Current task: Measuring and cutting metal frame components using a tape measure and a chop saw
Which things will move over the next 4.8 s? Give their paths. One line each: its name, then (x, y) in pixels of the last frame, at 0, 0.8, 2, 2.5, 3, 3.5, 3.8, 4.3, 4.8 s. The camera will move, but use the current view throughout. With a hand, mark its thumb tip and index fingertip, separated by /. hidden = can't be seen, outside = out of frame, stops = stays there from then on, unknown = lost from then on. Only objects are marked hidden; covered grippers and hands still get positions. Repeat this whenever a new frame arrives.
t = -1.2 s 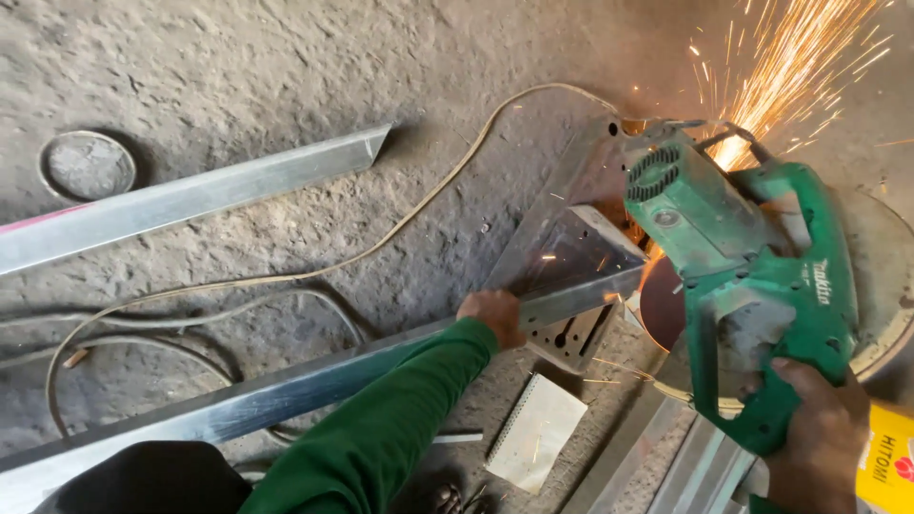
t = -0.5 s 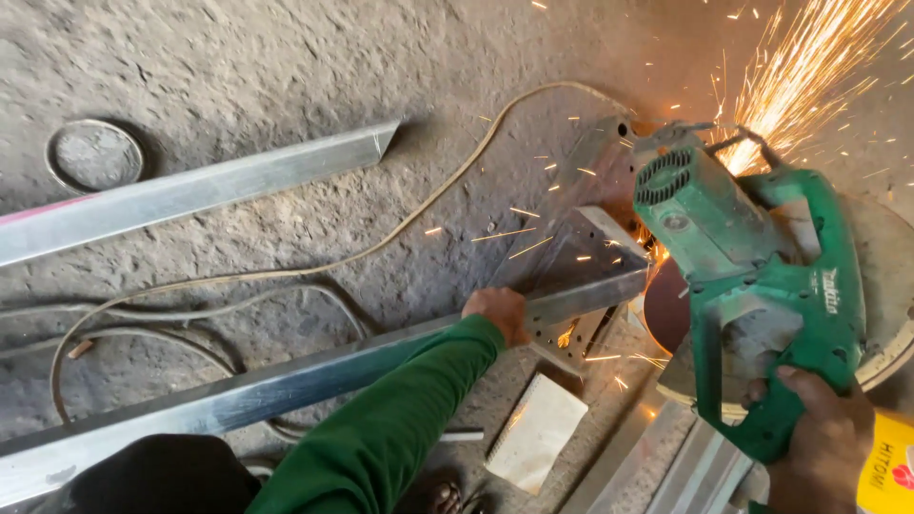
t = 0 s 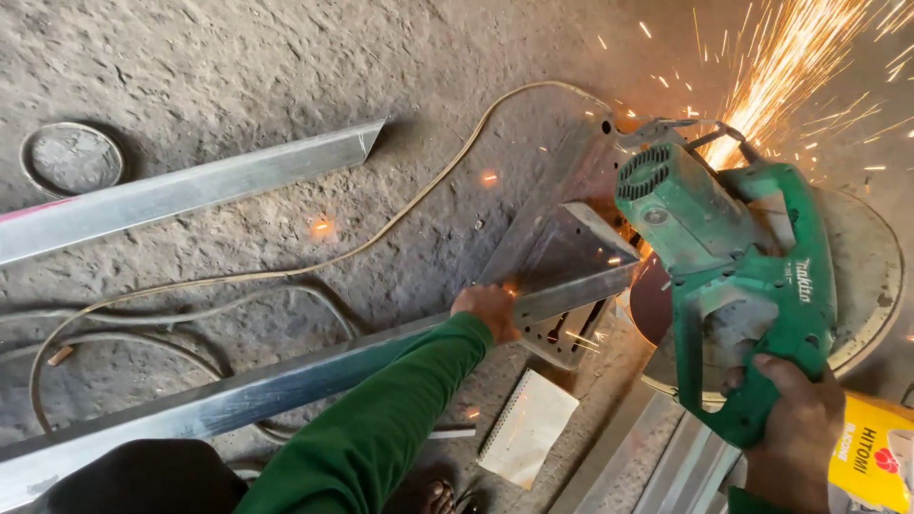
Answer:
green Makita chop saw: (753, 276) (745, 274) (732, 276) (727, 276) (720, 276) (716, 276) (714, 278) (710, 276) (707, 283)
right hand: (759, 356)/(791, 341) (748, 363)/(789, 349) (728, 364)/(770, 348) (726, 353)/(762, 347) (720, 351)/(749, 350) (712, 356)/(742, 347) (705, 365)/(735, 348) (700, 366)/(726, 348) (691, 365)/(712, 352)

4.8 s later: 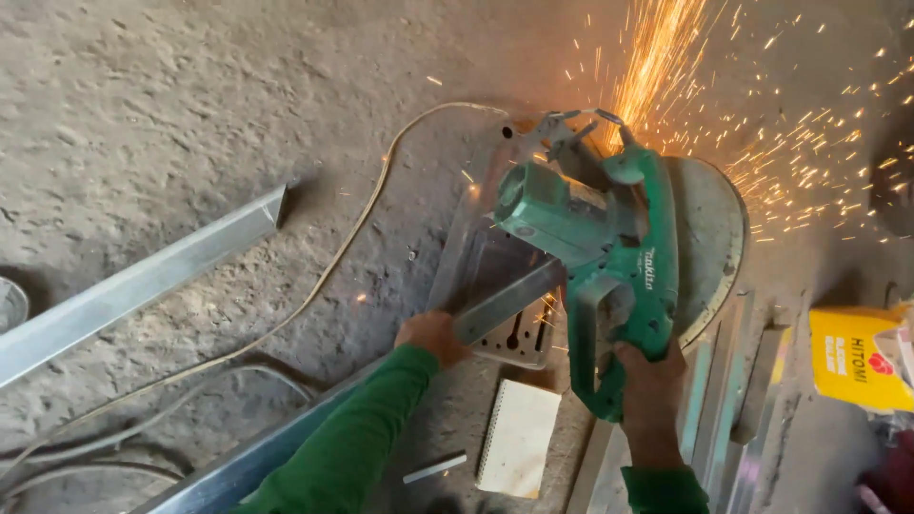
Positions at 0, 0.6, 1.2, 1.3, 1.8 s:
right hand: (619, 339)/(640, 321) (612, 341)/(625, 327) (605, 342)/(624, 324) (606, 338)/(626, 324) (601, 349)/(621, 330)

